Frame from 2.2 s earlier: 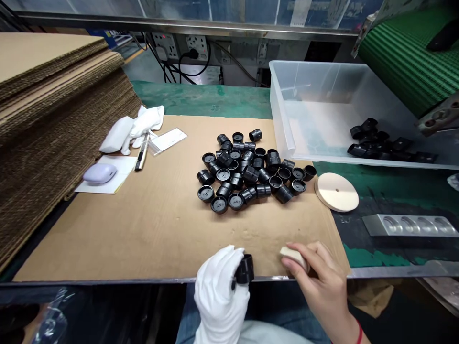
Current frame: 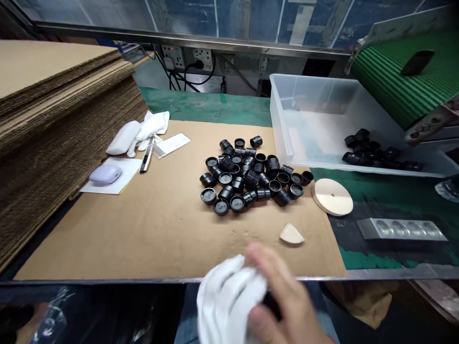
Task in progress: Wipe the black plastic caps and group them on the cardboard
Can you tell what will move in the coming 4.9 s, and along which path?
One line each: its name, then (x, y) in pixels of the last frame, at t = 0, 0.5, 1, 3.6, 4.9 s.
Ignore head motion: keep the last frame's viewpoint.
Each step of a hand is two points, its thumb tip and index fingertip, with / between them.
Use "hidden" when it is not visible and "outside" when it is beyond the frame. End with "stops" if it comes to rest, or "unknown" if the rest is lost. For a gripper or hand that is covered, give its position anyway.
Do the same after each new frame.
cream wedge-shaped wiping pad: (291, 234) (291, 234) (291, 234) (291, 234) (239, 285)
black plastic cap: (270, 306) (206, 270) (132, 238) stops
black plastic cap: (221, 206) (221, 206) (230, 269) (256, 295) hidden
right hand: (269, 303)/(262, 249) (210, 276)/(199, 249) (236, 260)/(236, 262) (266, 288)/(261, 281) (251, 283)/(239, 284)

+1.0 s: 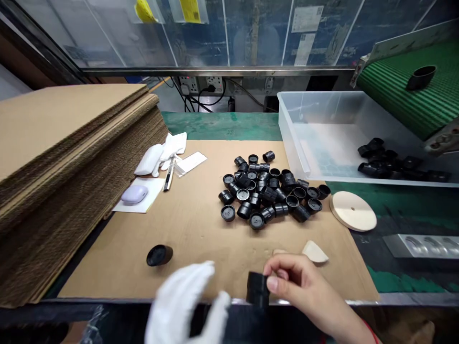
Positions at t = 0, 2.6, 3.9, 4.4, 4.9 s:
cream wedge-shaped wiping pad: (315, 252) (315, 252) (269, 308) (291, 299) (287, 298)
black plastic cap: (257, 289) (287, 316) hidden (274, 287) (272, 287)
left hand: (213, 292)/(203, 270) (278, 310)/(280, 292) unknown
right hand: (264, 279)/(262, 281) (295, 310)/(289, 302) (280, 304)/(267, 305) (294, 294)/(284, 292) (290, 295)/(279, 292)

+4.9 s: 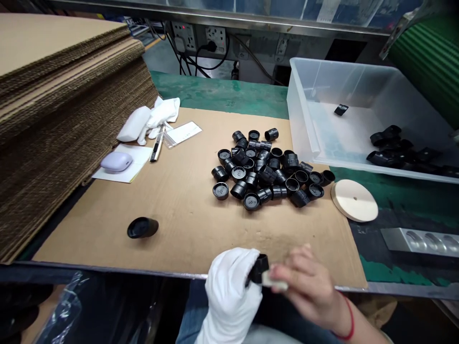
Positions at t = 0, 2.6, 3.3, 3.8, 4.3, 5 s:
cream wedge-shaped wiping pad: (273, 281) (312, 244) (312, 244) (312, 244) (312, 244) (270, 285)
black plastic cap: (259, 269) (281, 304) (209, 263) (152, 228) stops
black plastic cap: (220, 191) (220, 191) (220, 191) (218, 265) (268, 299) (256, 268)
left hand: (252, 269)/(252, 256) (261, 312)/(262, 282) (212, 266)/(212, 252) (211, 273)/(203, 243) (259, 302)/(251, 273) (251, 266)/(253, 256)
right hand: (276, 278)/(265, 275) (271, 332)/(254, 273) (222, 274)/(216, 245) (224, 261)/(222, 267) (289, 342)/(284, 288) (282, 285)/(271, 277)

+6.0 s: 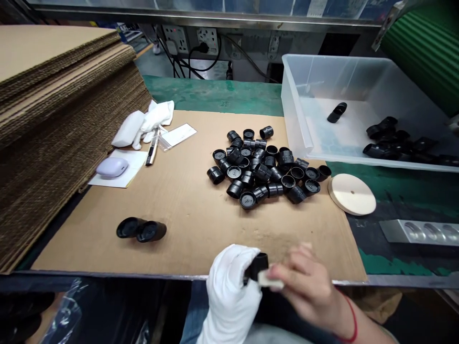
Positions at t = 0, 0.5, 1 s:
cream wedge-shaped wiping pad: (269, 280) (271, 267) (252, 270)
black plastic cap: (254, 266) (255, 268) (244, 273)
right hand: (274, 275)/(263, 273) (271, 265)/(258, 266) (266, 270)/(253, 269)

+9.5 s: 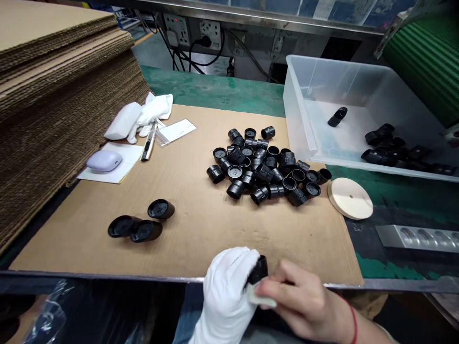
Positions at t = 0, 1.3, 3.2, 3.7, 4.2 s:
cream wedge-shaped wiping pad: (260, 297) (231, 301) (315, 242) stops
black plastic cap: (258, 269) (242, 267) (273, 315) (286, 325) (250, 254)
left hand: (263, 284)/(252, 257) (246, 282)/(239, 260) unknown
right hand: (268, 298)/(252, 293) (251, 297)/(237, 296) (288, 321)/(258, 270) (305, 316)/(288, 313) (251, 268)/(246, 253)

